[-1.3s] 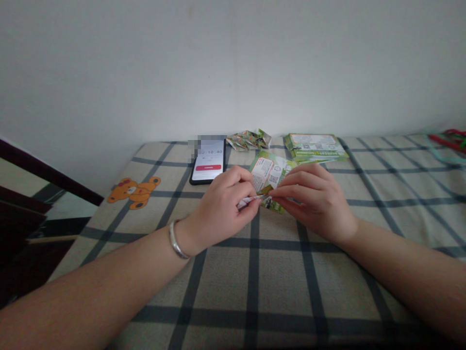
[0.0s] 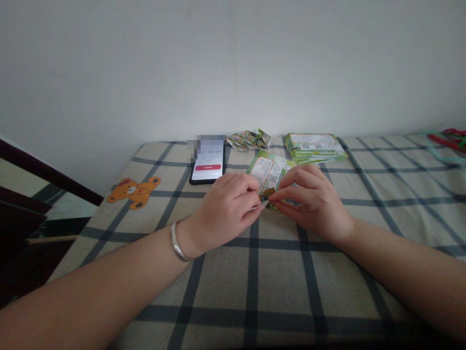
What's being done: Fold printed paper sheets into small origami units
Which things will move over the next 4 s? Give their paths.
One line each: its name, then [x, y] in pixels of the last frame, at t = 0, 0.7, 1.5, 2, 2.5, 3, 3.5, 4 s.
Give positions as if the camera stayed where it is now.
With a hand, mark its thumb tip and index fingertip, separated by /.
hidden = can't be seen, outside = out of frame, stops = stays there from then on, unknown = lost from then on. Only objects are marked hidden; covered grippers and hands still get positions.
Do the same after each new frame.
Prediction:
small folded printed paper piece: [264, 202] [266, 199] [266, 200] [266, 202] [264, 194] [263, 184] [262, 187] [262, 196]
left hand: [260, 204]/[255, 208] [263, 205]/[259, 209] [261, 205]/[260, 205] [263, 205]/[261, 204] [258, 200]/[260, 186] [249, 195]/[259, 171] [253, 197]/[267, 176] [253, 204]/[264, 188]
right hand: [274, 200]/[274, 203] [272, 205]/[272, 208] [273, 201]/[277, 203] [271, 203]/[269, 202] [276, 194]/[274, 195] [281, 183]/[279, 181] [274, 197]/[269, 191] [270, 202]/[263, 195]

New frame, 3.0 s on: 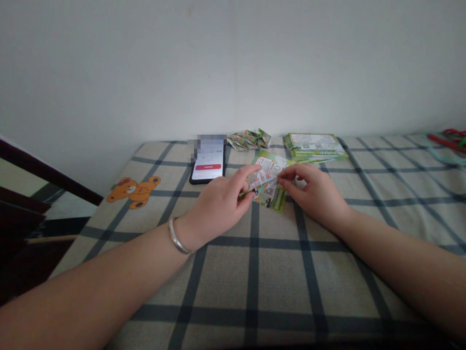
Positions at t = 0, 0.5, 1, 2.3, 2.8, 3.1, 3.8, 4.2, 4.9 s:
small folded printed paper piece: [263, 183] [262, 185] [261, 194] [263, 193] [260, 192] [262, 195] [265, 197] stops
left hand: [248, 194]/[259, 169] [252, 195]/[266, 174] [252, 203]/[263, 186] [256, 199]/[257, 194] [253, 197]/[254, 192] [254, 200]/[254, 196] [257, 202]/[256, 201] stops
right hand: [280, 181]/[279, 180] [273, 195]/[269, 190] [270, 201]/[262, 193] [275, 195]/[274, 194] [274, 196]/[273, 191] [272, 197]/[272, 193] [274, 195]/[272, 197] [272, 199]/[273, 201] [273, 199]/[270, 200]

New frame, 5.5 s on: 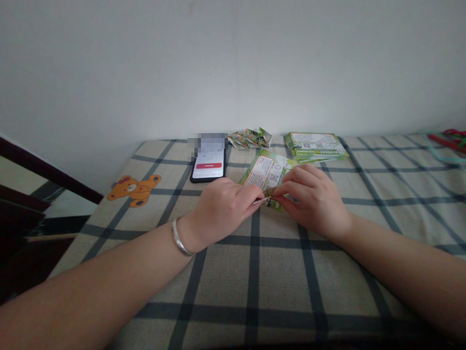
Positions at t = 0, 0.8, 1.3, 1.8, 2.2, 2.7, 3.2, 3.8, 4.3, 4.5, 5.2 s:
small folded printed paper piece: [265, 198] [264, 192] [265, 185] [263, 194] [264, 195] [264, 196] [262, 198] [264, 201] [264, 199] [263, 198] [266, 186]
left hand: [261, 202]/[255, 200] [259, 199]/[259, 188] [253, 192]/[257, 179] [259, 198]/[257, 197] [257, 196]/[255, 200] [258, 196]/[258, 200] [263, 201]/[258, 204] [262, 200]/[261, 205] [259, 198]/[259, 203] [259, 198]/[259, 201] [254, 193]/[266, 182]
right hand: [276, 194]/[278, 198] [274, 196]/[274, 196] [281, 187]/[279, 190] [276, 195]/[271, 197] [278, 189]/[270, 195] [273, 198]/[270, 198] [275, 195]/[273, 199] [274, 204]/[274, 206] [276, 202]/[274, 204] [277, 201]/[272, 201] [278, 184]/[277, 184]

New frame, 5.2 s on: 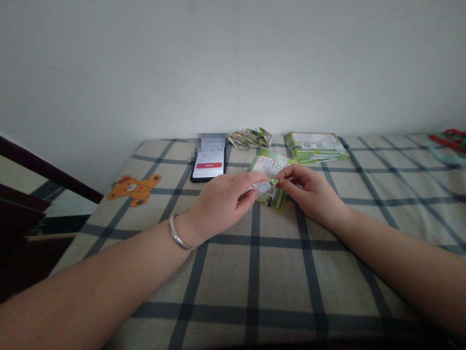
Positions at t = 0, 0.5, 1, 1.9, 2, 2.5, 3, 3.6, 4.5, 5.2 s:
small folded printed paper piece: [266, 185] [261, 190] [263, 197] [263, 191] [262, 191] [260, 183] [261, 179] [262, 188] [262, 191] [259, 192]
left hand: [253, 191]/[266, 181] [242, 191]/[262, 182] [252, 192]/[259, 188] [251, 194]/[260, 192] [254, 194]/[262, 185] [256, 192]/[257, 176] [248, 183]/[255, 176] [251, 189]/[263, 183] [256, 191]/[264, 189] [261, 194]/[267, 190]
right hand: [277, 183]/[277, 183] [279, 182]/[278, 179] [270, 202]/[267, 201] [274, 194]/[273, 195] [273, 193]/[273, 194] [274, 186]/[280, 185] [279, 183]/[281, 182] [274, 190]/[274, 192] [272, 193]/[271, 195] [272, 192]/[273, 195]

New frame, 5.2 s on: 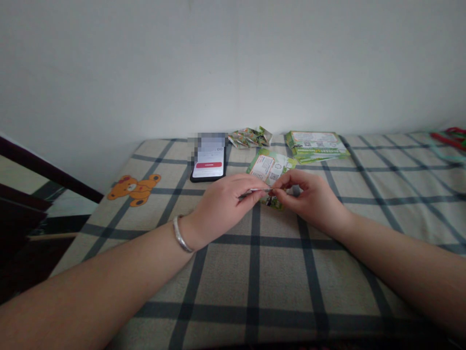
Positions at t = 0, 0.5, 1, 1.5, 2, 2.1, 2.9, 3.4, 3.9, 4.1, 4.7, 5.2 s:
small folded printed paper piece: [261, 192] [262, 197] [258, 197] [256, 192] [258, 190] [261, 186] [263, 185] [267, 183] [265, 183] [264, 186] stops
left hand: [263, 194]/[269, 190] [265, 198]/[264, 200] [263, 197]/[263, 199] [262, 192]/[264, 194] [263, 193]/[265, 185] [261, 189]/[265, 175] [251, 182]/[259, 170] [259, 190]/[265, 170] [267, 203]/[267, 172] [267, 205]/[267, 174] [265, 200]/[266, 173] [260, 197]/[266, 174]
right hand: [274, 192]/[275, 194] [274, 200]/[273, 201] [275, 200]/[272, 200] [279, 198]/[271, 195] [274, 190]/[274, 194] [277, 187]/[278, 190] [273, 188]/[278, 187] [271, 188]/[274, 184] [271, 188]/[270, 179] [274, 186]/[269, 180] [272, 193]/[266, 178] [272, 192]/[265, 178]

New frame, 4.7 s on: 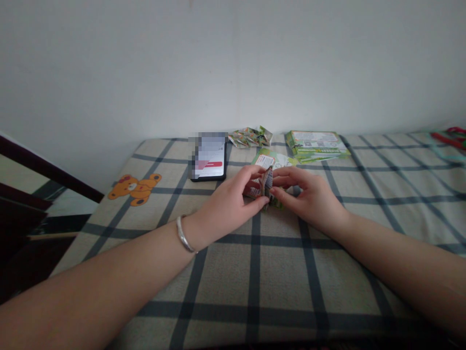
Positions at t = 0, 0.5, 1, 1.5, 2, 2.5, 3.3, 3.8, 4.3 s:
small folded printed paper piece: [266, 184] [264, 187] [266, 190] [267, 192] [266, 196] [261, 197] [262, 192] [259, 196] [259, 198]
left hand: [266, 200]/[267, 172] [260, 196]/[267, 174] [256, 195]/[266, 179] [256, 196]/[270, 182] [257, 198]/[269, 190] [256, 201]/[266, 191] [251, 198]/[251, 194] [248, 197]/[251, 198] [250, 199]/[253, 200]
right hand: [272, 193]/[267, 178] [273, 191]/[265, 177] [278, 189]/[270, 185] [279, 191]/[271, 185] [279, 197]/[270, 195] [278, 205]/[268, 203] [276, 197]/[272, 198] [276, 203]/[269, 205] [276, 209]/[267, 209]

